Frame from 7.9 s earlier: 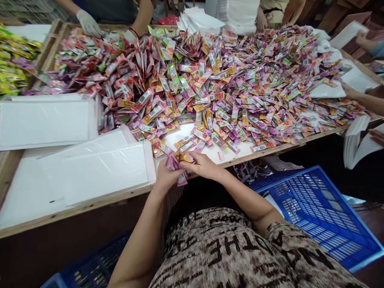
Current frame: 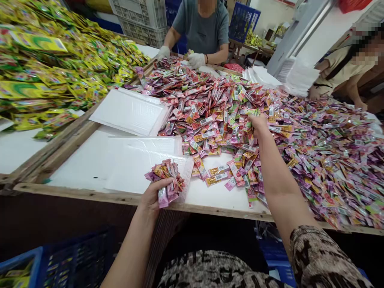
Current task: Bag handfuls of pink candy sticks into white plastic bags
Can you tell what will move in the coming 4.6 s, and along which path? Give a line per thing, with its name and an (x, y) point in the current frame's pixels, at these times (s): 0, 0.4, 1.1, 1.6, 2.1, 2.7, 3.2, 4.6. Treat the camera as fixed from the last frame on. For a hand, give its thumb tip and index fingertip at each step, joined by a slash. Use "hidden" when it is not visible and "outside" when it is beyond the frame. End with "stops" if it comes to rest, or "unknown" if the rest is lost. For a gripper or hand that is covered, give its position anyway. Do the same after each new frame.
bunch of pink candy sticks: (167, 181) (166, 181) (166, 180) (211, 194) (236, 217) (225, 204) (247, 215) (253, 190)
white plastic bag: (147, 174) (147, 174) (147, 174) (147, 174) (147, 174) (147, 174) (147, 174) (213, 191)
left hand: (174, 181)/(174, 172) (174, 181)/(176, 175) (173, 182)/(176, 176) (224, 206)/(220, 185) (248, 230)/(241, 200) (242, 215)/(232, 193) (254, 235)/(246, 199) (234, 198)/(234, 202)

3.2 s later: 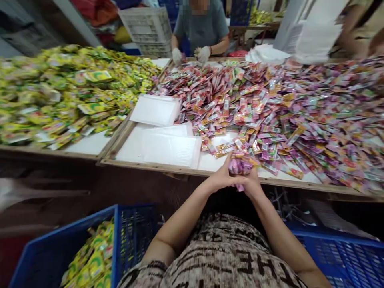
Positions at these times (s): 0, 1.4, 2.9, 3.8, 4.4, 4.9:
bunch of pink candy sticks: (241, 167) (252, 154) hidden (232, 180) (232, 185) (227, 189)
white plastic bag: (172, 150) (217, 158) (242, 135) (231, 154) (233, 158) (237, 153)
left hand: (243, 177)/(241, 156) (234, 162)/(235, 165) (240, 166)/(240, 163) (234, 166)/(237, 165) (232, 184)/(235, 176) (228, 181)/(234, 175)
right hand: (231, 171)/(233, 160) (252, 165)/(262, 149) (238, 162)/(243, 162) (226, 185)/(232, 166) (234, 182)/(236, 168) (231, 182)/(231, 175)

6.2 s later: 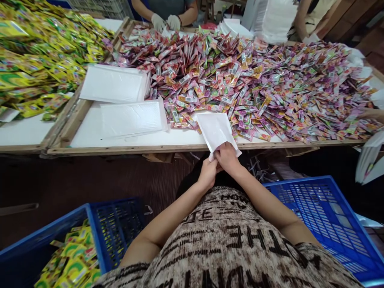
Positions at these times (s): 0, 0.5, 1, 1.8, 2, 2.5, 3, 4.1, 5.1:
white plastic bag: (217, 133) (215, 133) (213, 135) (212, 135) (214, 137) (217, 133) (217, 137) (207, 132) hidden
left hand: (223, 157)/(223, 156) (226, 161)/(226, 159) (222, 182)/(222, 176) (224, 137)/(225, 134) (214, 147)/(218, 145) (218, 161)/(220, 149) (213, 157)/(220, 149) (197, 143)/(193, 152) (195, 129)/(192, 128)

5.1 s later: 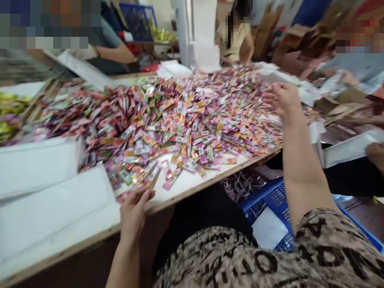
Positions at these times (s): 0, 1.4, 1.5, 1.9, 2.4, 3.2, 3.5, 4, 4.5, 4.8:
bunch of pink and orange candy sticks: hidden (165, 154) (164, 156) (144, 184) (146, 158) (144, 187) (168, 184) (147, 188) (145, 188) (126, 197)
left hand: (148, 193)/(145, 191) (131, 211)/(134, 207) (124, 211)/(126, 208) (114, 214)/(116, 210) (100, 222)/(101, 218) (136, 185)/(136, 183) (176, 190)/(168, 182) (153, 181)/(147, 180) (152, 182)/(147, 187) (128, 188)/(129, 192)
right hand: (268, 87)/(267, 90) (172, 161)/(172, 162) (165, 159)/(166, 159) (148, 188)/(148, 191) (141, 169)/(142, 166) (148, 190)/(150, 184) (166, 194)/(167, 184) (160, 185)/(162, 180) (174, 185)/(168, 181) (205, 148)/(209, 150)

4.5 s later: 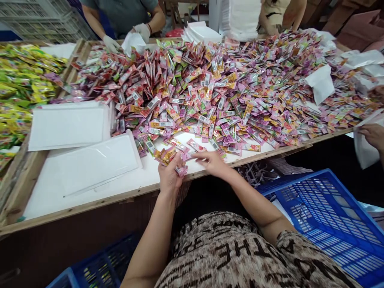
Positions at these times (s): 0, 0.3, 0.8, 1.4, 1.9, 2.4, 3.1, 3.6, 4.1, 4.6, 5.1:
bunch of pink and orange candy sticks: (173, 158) (155, 163) (155, 162) (155, 162) (155, 164) (154, 164) (155, 164) (154, 164) (154, 165) (192, 154) (193, 161)
left hand: (180, 154)/(175, 157) (157, 155)/(158, 159) (156, 154)/(156, 159) (157, 155)/(157, 158) (157, 155)/(157, 159) (156, 155)/(156, 159) (157, 155)/(157, 159) (156, 155)/(156, 160) (157, 160)/(157, 161) (208, 156)/(203, 150) (208, 165)/(201, 164)
right hand: (199, 161)/(192, 156) (232, 128)/(235, 132) (239, 132)/(231, 123) (226, 121)/(226, 120) (227, 149)/(233, 148) (234, 143)/(237, 141) (216, 150)/(218, 149) (229, 140)/(234, 137) (226, 145)/(230, 145) (210, 157)/(213, 155) (193, 158)/(189, 141)

